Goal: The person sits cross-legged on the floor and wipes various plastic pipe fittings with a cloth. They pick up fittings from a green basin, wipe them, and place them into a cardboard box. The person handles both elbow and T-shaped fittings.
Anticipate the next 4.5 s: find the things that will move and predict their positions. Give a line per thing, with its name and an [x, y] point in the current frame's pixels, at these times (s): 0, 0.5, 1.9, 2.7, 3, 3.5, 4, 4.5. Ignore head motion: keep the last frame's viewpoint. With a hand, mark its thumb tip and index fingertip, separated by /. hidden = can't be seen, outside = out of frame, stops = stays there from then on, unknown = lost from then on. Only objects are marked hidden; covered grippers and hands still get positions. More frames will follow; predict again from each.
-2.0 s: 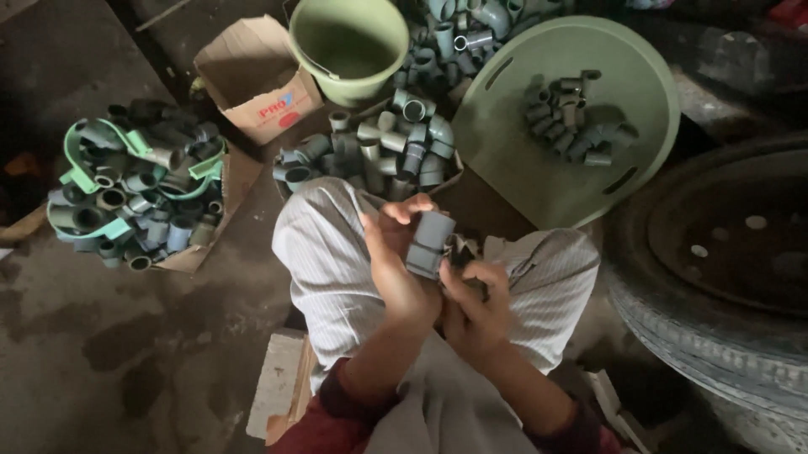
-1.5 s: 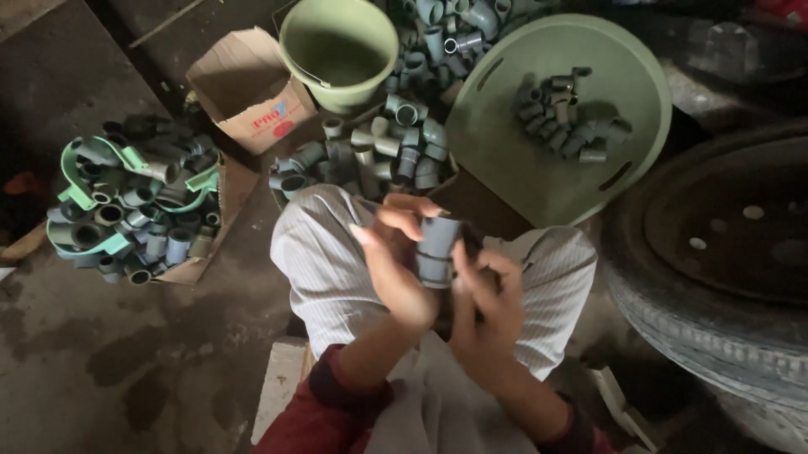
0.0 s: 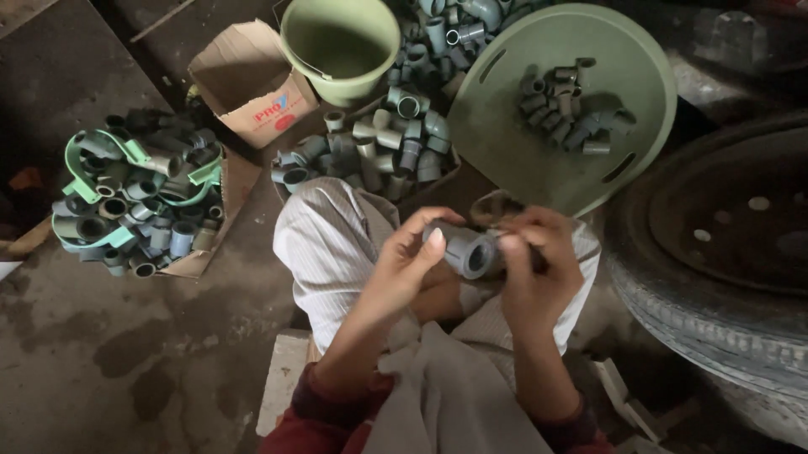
grey plastic pipe fitting: [462, 250] [441, 239] [440, 219] [454, 231] [437, 213] [438, 222] [449, 227] [436, 226]
dirty beige wiping cloth: [497, 214] [467, 224] [473, 259] [456, 326] [490, 247] [458, 264] [443, 334] [465, 258]
left hand: [441, 235]/[456, 219] [417, 209]/[429, 235] [435, 230]/[420, 188] [455, 226]/[455, 204] [417, 210]/[418, 190] [419, 226]/[407, 199] [428, 227]/[435, 203] [422, 226]/[417, 201]
right hand: [508, 230]/[516, 234] [429, 272]/[464, 212] [436, 253]/[454, 247] [453, 284]/[451, 274] [491, 252]/[518, 223] [450, 252]/[467, 237] [463, 260]/[467, 271] [449, 250]/[447, 258]

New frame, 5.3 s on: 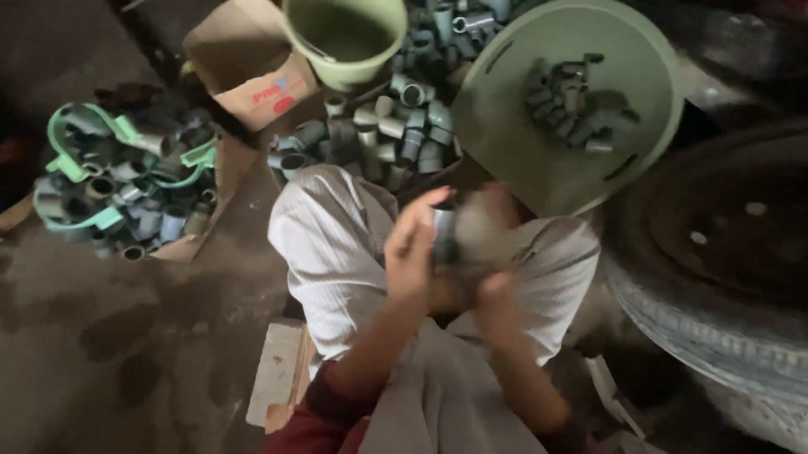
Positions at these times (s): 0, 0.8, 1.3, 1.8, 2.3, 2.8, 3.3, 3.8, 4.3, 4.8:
grey plastic pipe fitting: [443, 231] [428, 230] [452, 246] [420, 249] [413, 257] [410, 213] [411, 130] [399, 105] [410, 103] [410, 103]
dirty beige wiping cloth: [477, 233] [443, 263] [475, 210] [450, 242] [426, 277] [430, 223] [430, 144] [418, 147] [474, 154] [583, 160]
left hand: [428, 220]/[443, 212] [416, 226]/[411, 194] [421, 238]/[453, 218] [388, 196]/[415, 228] [393, 193]/[409, 225] [376, 193]/[367, 194] [417, 136]/[400, 119] [404, 121]/[398, 90] [428, 128]/[434, 110] [570, 150]/[565, 139]
right hand: [488, 287]/[484, 286] [451, 264]/[450, 259] [476, 230]/[473, 213] [455, 246]/[465, 245] [432, 272]/[427, 280] [406, 223]/[417, 201] [417, 125]/[422, 119] [413, 103]/[414, 91] [501, 110]/[483, 118] [580, 149]/[584, 168]

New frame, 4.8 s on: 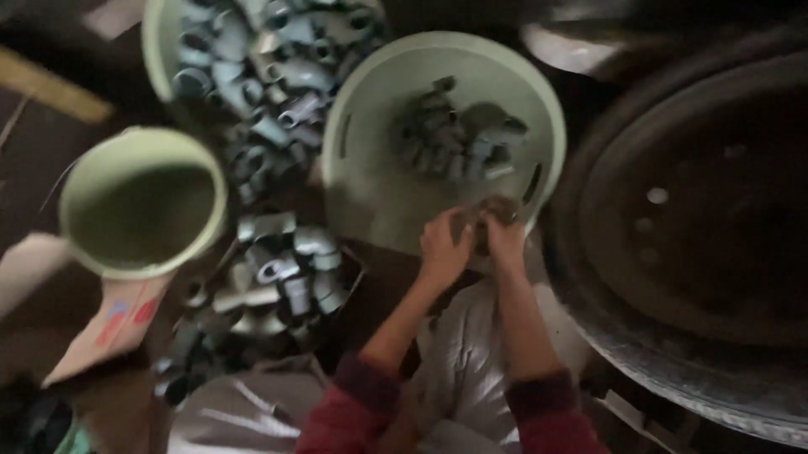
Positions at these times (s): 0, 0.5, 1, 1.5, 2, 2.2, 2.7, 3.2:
dirty beige wiping cloth: [490, 214] [505, 181] [474, 267] outside outside outside outside outside
small olive-grey pipe fitting: [499, 170] [484, 187] [448, 271] outside outside outside hidden hidden
left hand: [468, 226]/[459, 208] [491, 183]/[475, 178] [429, 233]/[430, 218] outside outside outside outside outside
right hand: [480, 210]/[497, 216] [500, 176]/[497, 180] [451, 278]/[479, 264] outside outside outside outside outside

